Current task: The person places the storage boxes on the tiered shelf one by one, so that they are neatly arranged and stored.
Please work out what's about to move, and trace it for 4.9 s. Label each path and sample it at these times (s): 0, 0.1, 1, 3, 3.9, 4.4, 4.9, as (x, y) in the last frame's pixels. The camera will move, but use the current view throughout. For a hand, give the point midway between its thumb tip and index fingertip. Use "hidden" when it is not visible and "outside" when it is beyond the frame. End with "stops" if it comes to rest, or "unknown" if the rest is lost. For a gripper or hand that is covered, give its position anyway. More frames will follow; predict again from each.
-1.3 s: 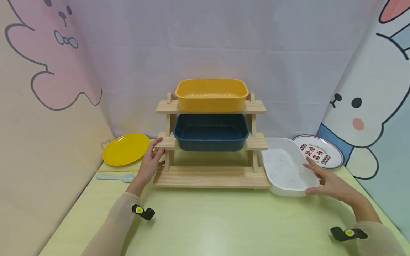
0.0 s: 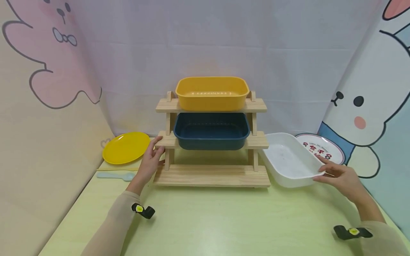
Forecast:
white plastic storage box: (292, 159) (293, 160) (306, 155) (290, 191) (237, 183) (220, 179) (211, 176)
right hand: (317, 175) (318, 175) (338, 174) (336, 192) (278, 179) (259, 175) (246, 170)

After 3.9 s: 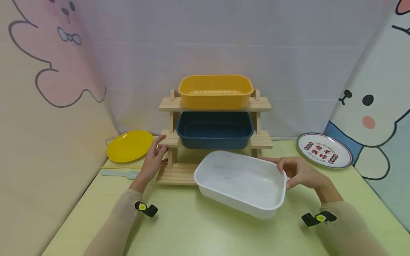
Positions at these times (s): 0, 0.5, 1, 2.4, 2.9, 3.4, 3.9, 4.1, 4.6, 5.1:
white plastic storage box: (240, 183) (223, 179) (214, 175) (214, 173) (215, 168) stops
right hand: (282, 180) (263, 175) (250, 170) (246, 185) (250, 180) stops

